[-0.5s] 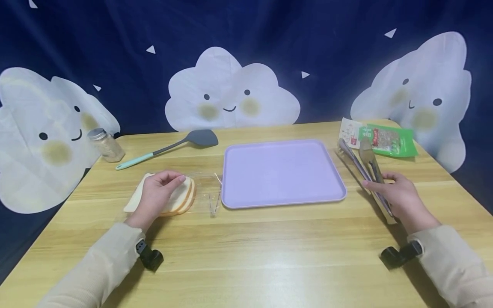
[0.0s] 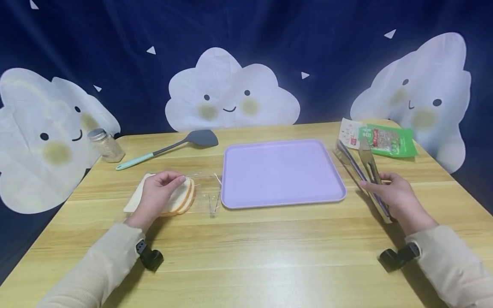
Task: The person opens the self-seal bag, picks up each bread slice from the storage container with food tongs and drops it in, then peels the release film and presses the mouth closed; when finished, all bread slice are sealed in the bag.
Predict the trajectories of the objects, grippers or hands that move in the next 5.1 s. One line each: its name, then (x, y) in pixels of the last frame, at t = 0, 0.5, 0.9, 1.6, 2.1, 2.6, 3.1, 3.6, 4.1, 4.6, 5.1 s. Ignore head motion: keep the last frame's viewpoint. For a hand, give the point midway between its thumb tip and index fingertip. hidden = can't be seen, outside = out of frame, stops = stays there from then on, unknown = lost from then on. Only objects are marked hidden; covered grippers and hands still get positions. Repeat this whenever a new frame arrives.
left hand: (182, 177) (182, 177) (176, 168) (206, 155) (212, 176) (210, 183) (206, 177) (208, 176) (206, 176) stops

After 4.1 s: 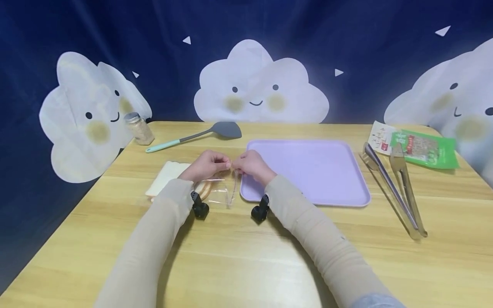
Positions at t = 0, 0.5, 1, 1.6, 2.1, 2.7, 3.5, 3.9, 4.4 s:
thin clear release film strip: (235, 186) (234, 187) (232, 187) (231, 186) (229, 187) (232, 182) (242, 193) (250, 199) (254, 204)
left hand: (228, 167) (229, 166) (226, 165) (226, 165) (227, 166) (225, 162) (225, 161) (226, 159) (228, 157)
right hand: (235, 169) (235, 169) (232, 165) (230, 167) (231, 169) (240, 175) (258, 198) (267, 209) (273, 219)

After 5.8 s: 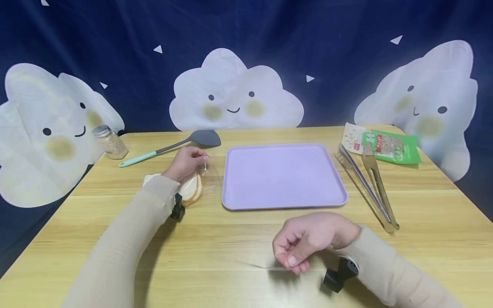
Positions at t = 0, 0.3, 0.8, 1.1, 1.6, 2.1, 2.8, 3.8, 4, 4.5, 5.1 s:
clear self-seal bag with bread slices: (186, 187) (186, 187) (186, 186) (186, 186) (186, 186) (183, 180) (180, 167) (200, 150) (210, 148) (231, 151) (259, 154)
thin clear release film strip: (263, 267) (271, 236) (284, 223) (285, 222) (283, 228) stops
left hand: (205, 159) (205, 159) (204, 158) (204, 158) (204, 157) (195, 145) (185, 125) (184, 96) (190, 91) (201, 93) (221, 112)
right hand: (288, 264) (296, 223) (321, 214) (325, 218) (332, 208) (318, 202) (309, 202) (262, 159) (256, 142) (269, 129) (286, 120)

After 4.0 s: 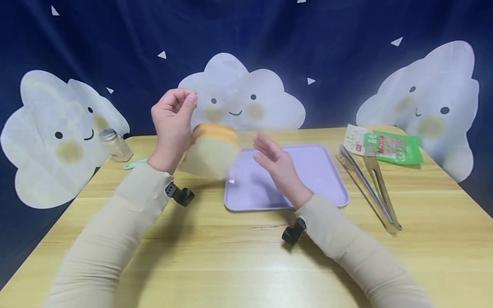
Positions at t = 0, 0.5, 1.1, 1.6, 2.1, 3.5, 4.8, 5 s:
clear self-seal bag with bread slices: (213, 149) (233, 152) (260, 155) (260, 157) (264, 158) (269, 162) (275, 174) (275, 173)
left hand: (192, 94) (204, 95) (222, 114) (215, 115) (222, 115) (222, 122) (225, 140) (225, 139)
right hand: (258, 143) (270, 130) (286, 121) (297, 121) (305, 119) (319, 115) (332, 129) (332, 129)

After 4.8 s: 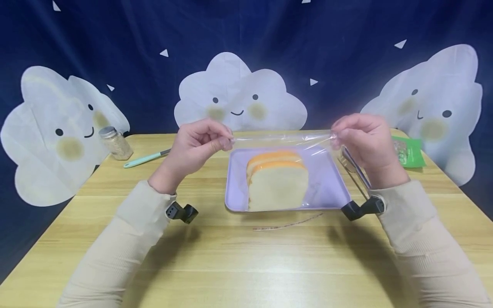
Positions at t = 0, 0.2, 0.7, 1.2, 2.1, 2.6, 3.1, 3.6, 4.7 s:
clear self-seal bag with bread slices: (279, 175) (279, 175) (279, 178) (277, 178) (273, 178) (273, 175) (275, 170) (271, 176) (265, 178)
left hand: (228, 140) (229, 140) (229, 146) (224, 146) (224, 144) (227, 144) (239, 138) (263, 136) (257, 133)
right hand: (337, 131) (337, 131) (341, 130) (339, 132) (330, 145) (332, 144) (330, 135) (309, 130) (291, 157)

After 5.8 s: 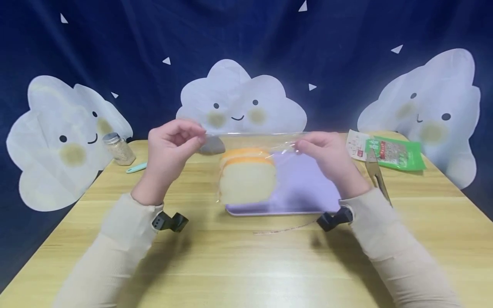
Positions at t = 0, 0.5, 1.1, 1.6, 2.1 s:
clear self-seal bag with bread slices: (252, 172) (196, 183) (188, 190) (195, 189) (196, 191)
left hand: (201, 134) (143, 139) (154, 145) (174, 153) (179, 161)
right hand: (294, 144) (235, 153) (219, 154) (228, 162) (231, 168)

